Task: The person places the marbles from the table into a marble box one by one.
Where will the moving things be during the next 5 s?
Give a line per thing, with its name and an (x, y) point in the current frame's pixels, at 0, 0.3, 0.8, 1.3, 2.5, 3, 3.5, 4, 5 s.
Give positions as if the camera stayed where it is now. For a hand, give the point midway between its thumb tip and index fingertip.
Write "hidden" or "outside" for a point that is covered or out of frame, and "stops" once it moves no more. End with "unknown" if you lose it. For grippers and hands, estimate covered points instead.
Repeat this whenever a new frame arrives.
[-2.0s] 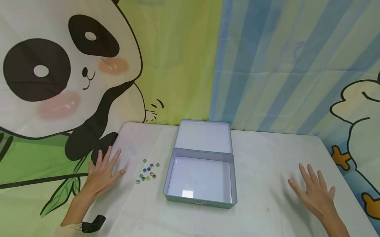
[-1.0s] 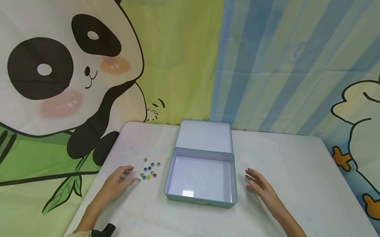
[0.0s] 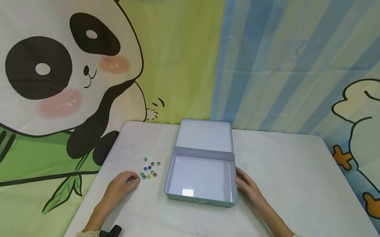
clear teal glass marble: (138, 179) (138, 178) (145, 165) (184, 157) hidden hidden (233, 178) stops
left hand: (136, 181) (135, 180) (140, 168) (180, 159) (228, 175) (228, 176) (225, 169) (192, 152) (138, 174)

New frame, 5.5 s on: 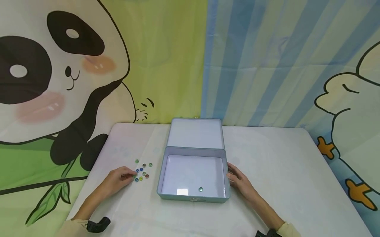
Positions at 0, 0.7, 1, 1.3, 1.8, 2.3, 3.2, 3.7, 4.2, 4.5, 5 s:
green glass marble: (134, 176) (132, 175) (136, 171) (143, 169) (156, 168) (182, 166) (220, 169) (223, 166) (225, 167) (219, 174) (219, 174)
left hand: (132, 178) (130, 177) (133, 174) (140, 171) (154, 170) (180, 168) (217, 171) (220, 169) (220, 169) (213, 159) (161, 160)

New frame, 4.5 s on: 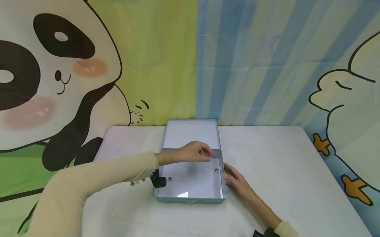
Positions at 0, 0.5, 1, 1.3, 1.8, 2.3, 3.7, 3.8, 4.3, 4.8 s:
light blue glass marble: (132, 184) (132, 184) (132, 184) (132, 184) (133, 182) (132, 183) (162, 165) (167, 165) (201, 164) (207, 165)
left hand: (209, 159) (156, 162) (125, 185) (128, 186) (130, 186) (130, 186) (159, 168) (165, 168) (200, 167) (214, 172)

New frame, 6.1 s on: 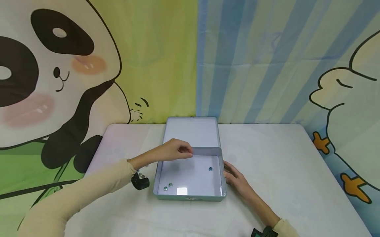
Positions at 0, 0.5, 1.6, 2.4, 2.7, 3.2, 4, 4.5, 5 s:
blue swirl glass marble: (132, 171) (132, 171) (132, 170) (132, 170) (132, 168) (141, 164) (191, 162) (210, 166) (214, 169)
left hand: (190, 157) (148, 154) (130, 172) (131, 174) (130, 172) (139, 166) (190, 166) (210, 169) (216, 173)

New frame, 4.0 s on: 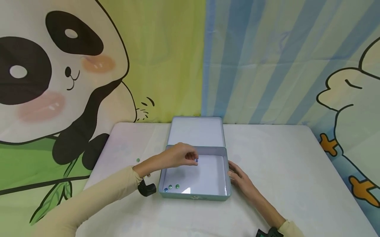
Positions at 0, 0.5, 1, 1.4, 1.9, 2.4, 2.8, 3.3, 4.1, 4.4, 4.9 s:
blue swirl glass marble: (197, 160) (216, 165) (219, 167) (222, 170) (170, 183) stops
yellow glass marble: (142, 177) (142, 177) (142, 177) (142, 177) (142, 177) (142, 177) (142, 177) (142, 177) (142, 176) (142, 175) (150, 163)
left hand: (195, 164) (215, 169) (220, 173) (221, 173) (197, 157) (145, 164) (135, 170) (140, 179) (140, 180) (140, 180) (149, 166)

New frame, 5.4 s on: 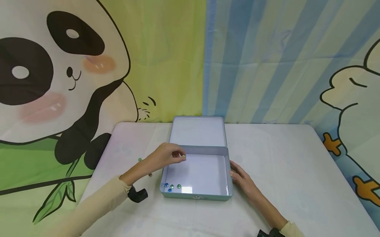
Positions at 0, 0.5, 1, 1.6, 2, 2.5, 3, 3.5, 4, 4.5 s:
yellow glass marble: (184, 156) (216, 161) (218, 163) (221, 165) stops
left hand: (183, 160) (214, 164) (222, 168) (223, 169) (219, 161) (174, 146) (147, 160) (142, 170) (142, 170) (144, 167)

